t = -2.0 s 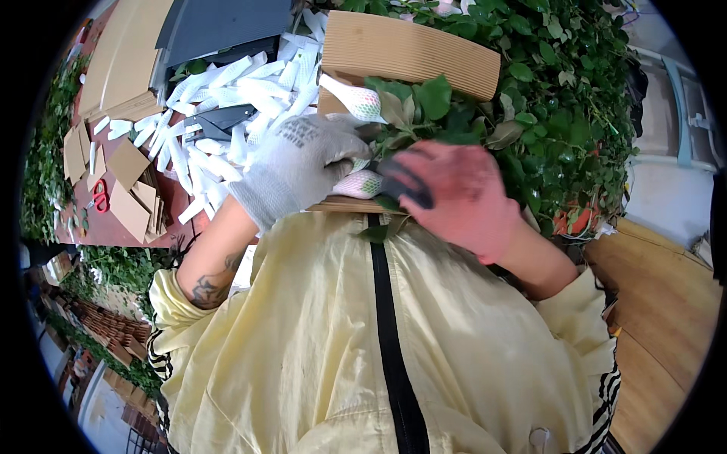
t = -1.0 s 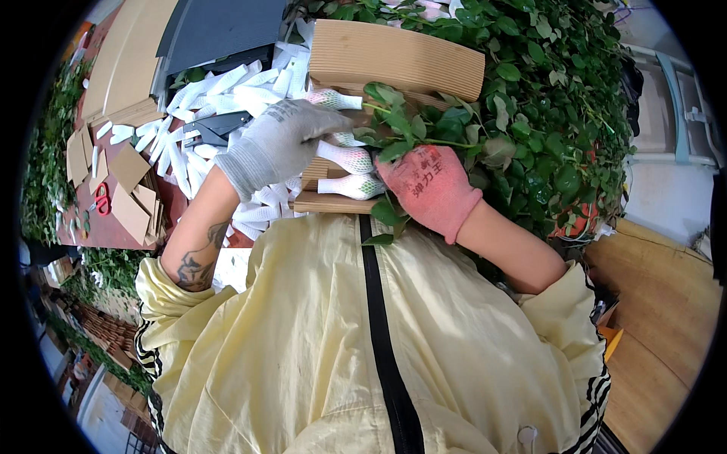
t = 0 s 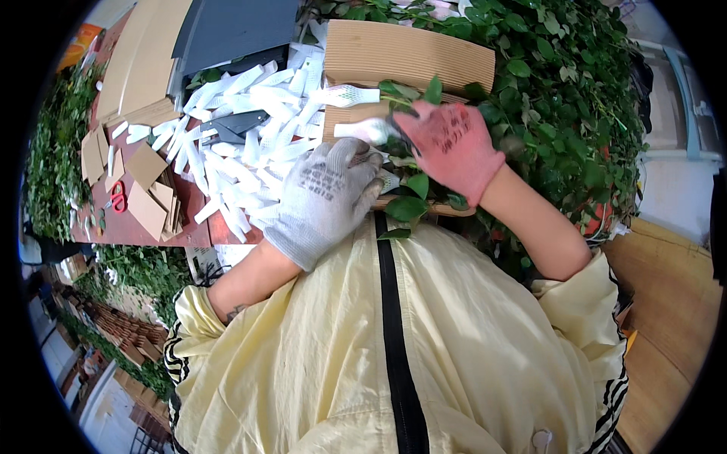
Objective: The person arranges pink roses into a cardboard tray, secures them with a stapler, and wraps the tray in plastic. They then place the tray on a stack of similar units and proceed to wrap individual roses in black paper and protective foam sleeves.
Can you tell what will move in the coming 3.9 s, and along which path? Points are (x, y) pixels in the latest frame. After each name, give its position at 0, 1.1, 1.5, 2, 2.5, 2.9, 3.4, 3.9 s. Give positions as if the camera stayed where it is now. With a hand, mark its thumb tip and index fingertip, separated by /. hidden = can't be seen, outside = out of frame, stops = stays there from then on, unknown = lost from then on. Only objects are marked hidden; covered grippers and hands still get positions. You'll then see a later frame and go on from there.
pink rose: (386, 180) (368, 181) (368, 180) (372, 180) (362, 181) (362, 174) (363, 177) (364, 181)
white foam net sleeve: (389, 180) (358, 181) (359, 181) (363, 180) hidden hidden hidden hidden
left hand: (380, 190)/(375, 162) (355, 164)/(362, 134) (326, 181)/(320, 171) (332, 185)/(329, 176) (295, 188)/(299, 158) (359, 214)/(376, 200) (362, 203)/(373, 179) (263, 145)/(261, 127)
right hand: (409, 151)/(390, 122) (400, 195)/(392, 163) (405, 192)/(397, 167) (404, 177)/(402, 172) (399, 187)/(398, 172) (402, 182)/(394, 147) (408, 177)/(388, 144) (412, 177)/(401, 143)

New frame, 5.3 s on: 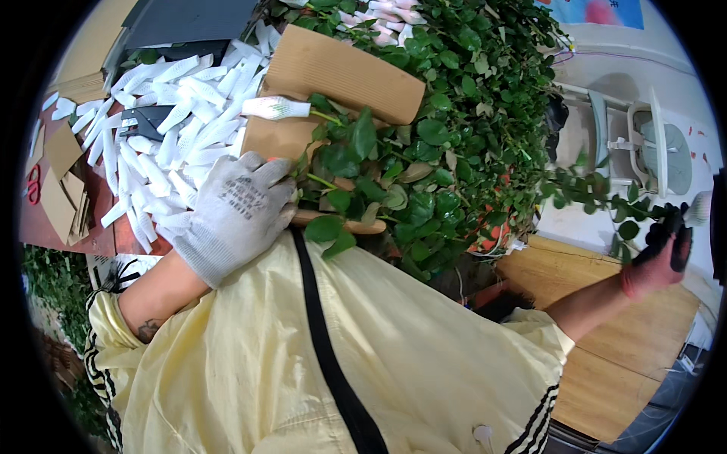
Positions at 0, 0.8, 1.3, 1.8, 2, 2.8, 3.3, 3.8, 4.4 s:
pink rose: (699, 209) (291, 149) (277, 146) (280, 145) (282, 145) (289, 144) stops
pink rose: (275, 108) (275, 108) (275, 108) (275, 108) (269, 105) (287, 127) (286, 124) (286, 126) (309, 120)
white foam net sleeve: (702, 208) (281, 146) (268, 142) hidden hidden hidden hidden hidden hidden
white foam net sleeve: (275, 108) (275, 108) (275, 108) (275, 108) (267, 105) (287, 124) (279, 121) hidden hidden
left hand: (288, 210)/(286, 194) (282, 213)/(288, 185) (229, 141)/(233, 128) (289, 200)/(293, 159) (289, 197)/(292, 157) (270, 138)/(275, 112) (254, 118)/(243, 115) (291, 219)/(301, 179) (288, 215)/(287, 211)
right hand: (671, 216)/(677, 208) (323, 174)/(314, 141) (317, 168)/(304, 140) (326, 161)/(319, 139) (316, 142)/(309, 119) (319, 146)/(310, 125) (321, 142)/(315, 123) (328, 139)/(312, 124) (340, 165)/(331, 142)

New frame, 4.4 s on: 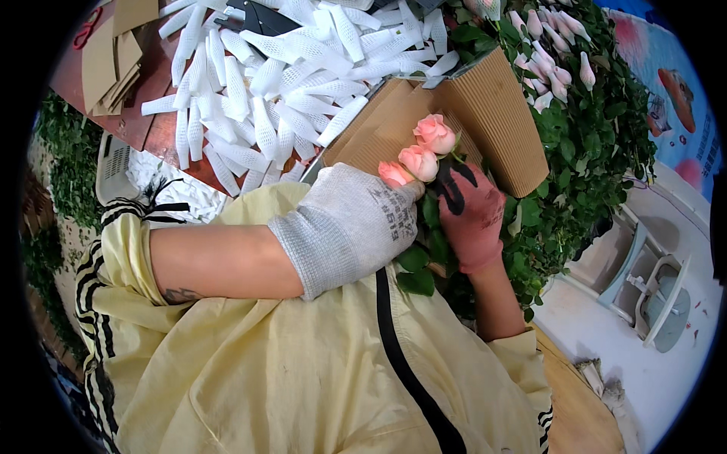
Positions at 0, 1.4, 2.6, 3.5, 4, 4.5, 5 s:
pink rose: hidden (489, 1) (442, 126) (430, 108) (438, 118) (449, 127) (447, 128)
white foam net sleeve: hidden outside (436, 116) hidden hidden hidden hidden
left hand: (380, 228)/(380, 222) (403, 218)/(426, 170) (402, 209)/(419, 159) (323, 17)/outside (420, 169)/(443, 139) (369, 136)/(384, 115) (417, 200)/(406, 182)
right hand: (439, 195)/(446, 170) (498, 26)/(505, 11) (451, 168)/(458, 136) (447, 145)/(450, 131) (455, 157)/(456, 144) (448, 185)/(462, 162) (444, 183)/(461, 152)

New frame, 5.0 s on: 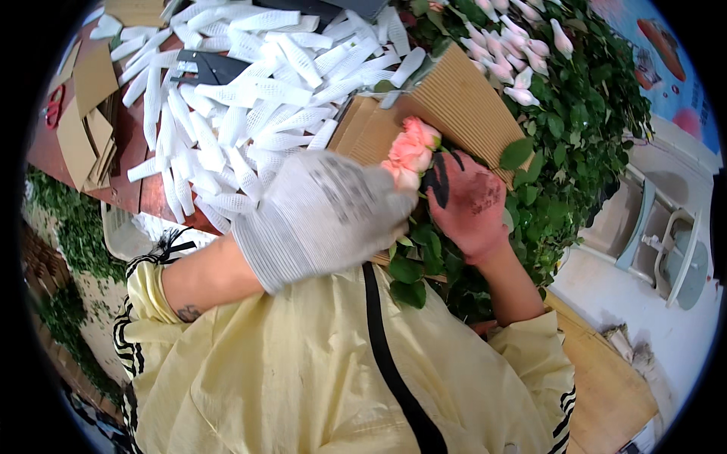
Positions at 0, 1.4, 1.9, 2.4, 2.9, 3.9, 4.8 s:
pink rose: hidden (388, 241) (398, 244) (405, 245) (401, 247) (418, 262) hidden
pink rose: (402, 174) (391, 172) (397, 152) (408, 178) hidden hidden hidden
pink rose: (421, 134) (416, 130) (416, 130) (409, 129) (405, 126) hidden hidden
corrugated cardboard wrap: (449, 119) (449, 119) (449, 119) (449, 119) (449, 119) (449, 119) (402, 139)
small cardboard divider sheet: hidden (95, 80) (95, 80) (95, 80) (95, 80) (356, 180) (388, 203)
left hand: (395, 224)/(382, 206) (355, 266)/(384, 225) (375, 260)/(396, 201) (371, 255)/(399, 202) (375, 220)/(406, 159) (353, 177)/(349, 95) (372, 237)/(401, 196)
right hand: (430, 188)/(441, 154) (418, 211)/(429, 191) (430, 182)/(438, 171) (421, 181)/(427, 170) (430, 165)/(434, 158) (447, 277)/(441, 249) (462, 180)/(456, 157)

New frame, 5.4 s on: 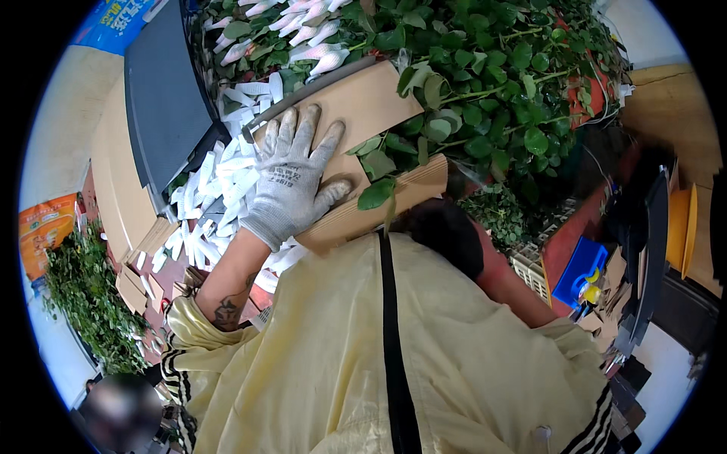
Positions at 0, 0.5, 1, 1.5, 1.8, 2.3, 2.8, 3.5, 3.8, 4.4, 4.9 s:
corrugated cardboard wrap: (352, 131) (350, 142) (341, 151) (352, 151) (353, 147) (328, 152) stops
black stapler: (214, 216) (214, 216) (214, 216) (214, 216) (214, 216) (220, 207) (198, 211) (229, 208) (238, 225) (267, 210) (273, 183)
left hand: (337, 186)/(332, 129) (302, 155)/(305, 131) (304, 140)/(293, 132) (300, 149)/(289, 131) (306, 135)/(305, 121) (220, 227)/(214, 206) (194, 237)/(185, 209) (233, 226)/(209, 196) (248, 245)/(225, 222) (269, 250)/(253, 217) (271, 228)/(271, 208)
right hand: (430, 224)/(409, 206) (450, 127)/(386, 133) (338, 123)/(338, 102) (349, 126)/(346, 102) (362, 116)/(346, 86) (351, 141)/(341, 120) (344, 154)/(320, 121) (339, 159)/(321, 127) (335, 158)/(323, 128) (342, 152)/(317, 109) (336, 154)/(316, 111)

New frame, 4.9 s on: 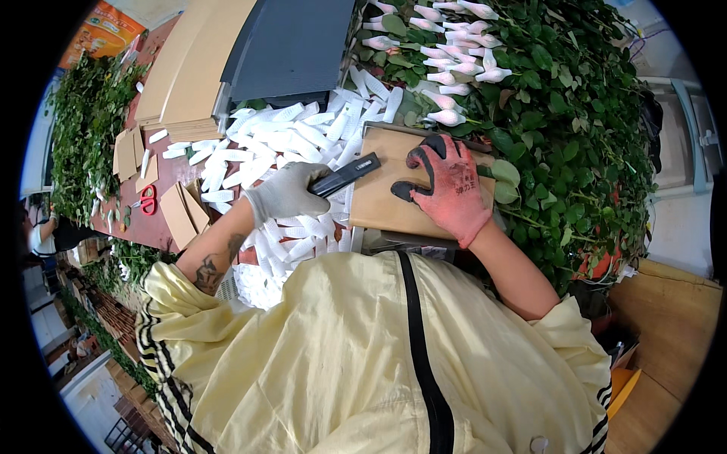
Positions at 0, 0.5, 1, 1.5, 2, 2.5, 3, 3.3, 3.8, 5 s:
corrugated cardboard wrap: (407, 184) (376, 211) (413, 187) (414, 187) (419, 186) (420, 183) (447, 185) (457, 194) (438, 189) (441, 194)
black stapler: (344, 176) (298, 130) (270, 132) (320, 117) (266, 194) (297, 211) (384, 226) (547, 221) (518, 208) (563, 201)
left hand: (318, 209)/(325, 192) (223, 206)/(277, 131) (295, 137)/(267, 110) (343, 128)/(329, 99) (285, 216)/(273, 166) (317, 221)/(302, 188) (397, 302)/(418, 280) (436, 204)/(443, 160) (440, 172)/(429, 166) (444, 179)/(435, 154)
right hand: (409, 192)/(420, 150) (353, 194)/(345, 118) (437, 195)/(427, 160) (431, 197)/(428, 171) (436, 190)/(431, 162) (428, 187)/(426, 163) (405, 288)/(384, 209) (538, 269)/(510, 217) (539, 236)/(530, 199) (567, 222)/(568, 189)

